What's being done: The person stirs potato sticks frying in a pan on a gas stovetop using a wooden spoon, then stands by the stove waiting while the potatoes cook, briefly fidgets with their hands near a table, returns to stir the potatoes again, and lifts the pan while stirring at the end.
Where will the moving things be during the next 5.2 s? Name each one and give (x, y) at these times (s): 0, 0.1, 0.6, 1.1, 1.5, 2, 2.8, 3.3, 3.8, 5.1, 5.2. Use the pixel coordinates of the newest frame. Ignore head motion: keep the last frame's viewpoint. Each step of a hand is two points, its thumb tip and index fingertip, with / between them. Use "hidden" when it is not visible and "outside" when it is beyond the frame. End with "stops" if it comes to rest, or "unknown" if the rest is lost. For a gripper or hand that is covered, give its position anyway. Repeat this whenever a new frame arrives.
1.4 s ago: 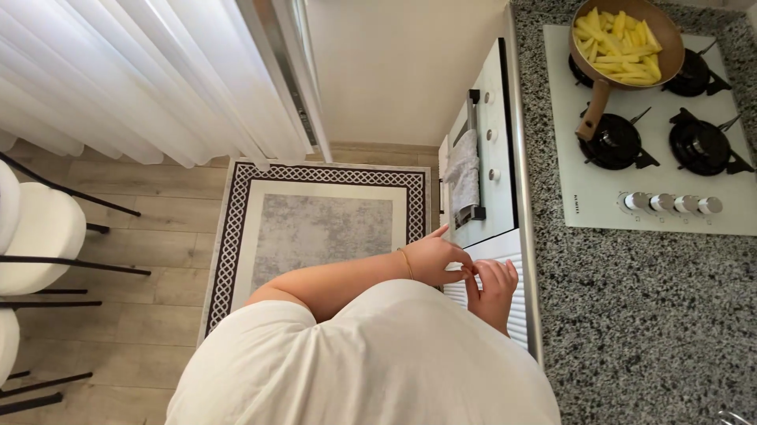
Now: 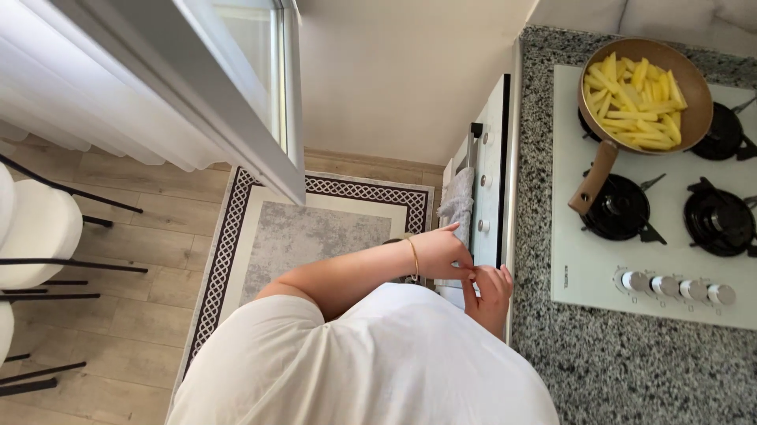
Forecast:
brown frying pan with potato sticks: (645, 97) (645, 97) (645, 97) (645, 97) (645, 97) (645, 97) (645, 97) (645, 97) (645, 97) (692, 260) (692, 316)
left hand: (467, 277)/(461, 277) (477, 256)/(470, 257) (504, 177)/(497, 181) (505, 164)/(496, 167) (507, 164)/(494, 167) (509, 164)/(497, 165) (508, 168)/(494, 169) (510, 177)/(495, 175) (538, 171)/(536, 173) (599, 223)/(600, 227) (623, 242)/(623, 247)
right hand: (464, 277)/(469, 277) (473, 256)/(478, 256) (498, 177)/(503, 178) (498, 162)/(503, 162) (498, 163)/(504, 163) (499, 165)/(505, 163) (499, 169)/(504, 167) (502, 174)/(508, 173) (606, 175)/(616, 182) (579, 343)/(578, 355) (564, 385)/(562, 395)

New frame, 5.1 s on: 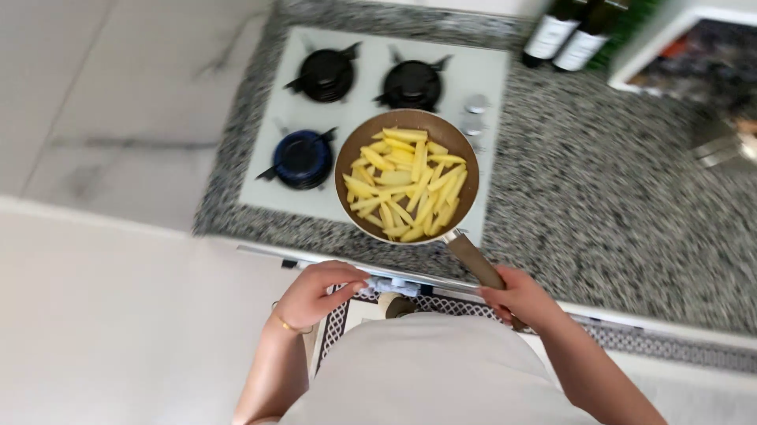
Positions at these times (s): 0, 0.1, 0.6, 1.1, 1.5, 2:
brown frying pan with potato sticks: (406, 177) (458, 193) outside outside outside outside
wooden spoon: hidden outside outside outside (737, 81) outside
left hand: (360, 289)/(364, 285) (380, 278)/(385, 275) (607, 225)/(609, 221) outside (701, 83)/(699, 79) outside
right hand: (476, 290)/(488, 291) (515, 319)/(525, 320) outside outside outside outside

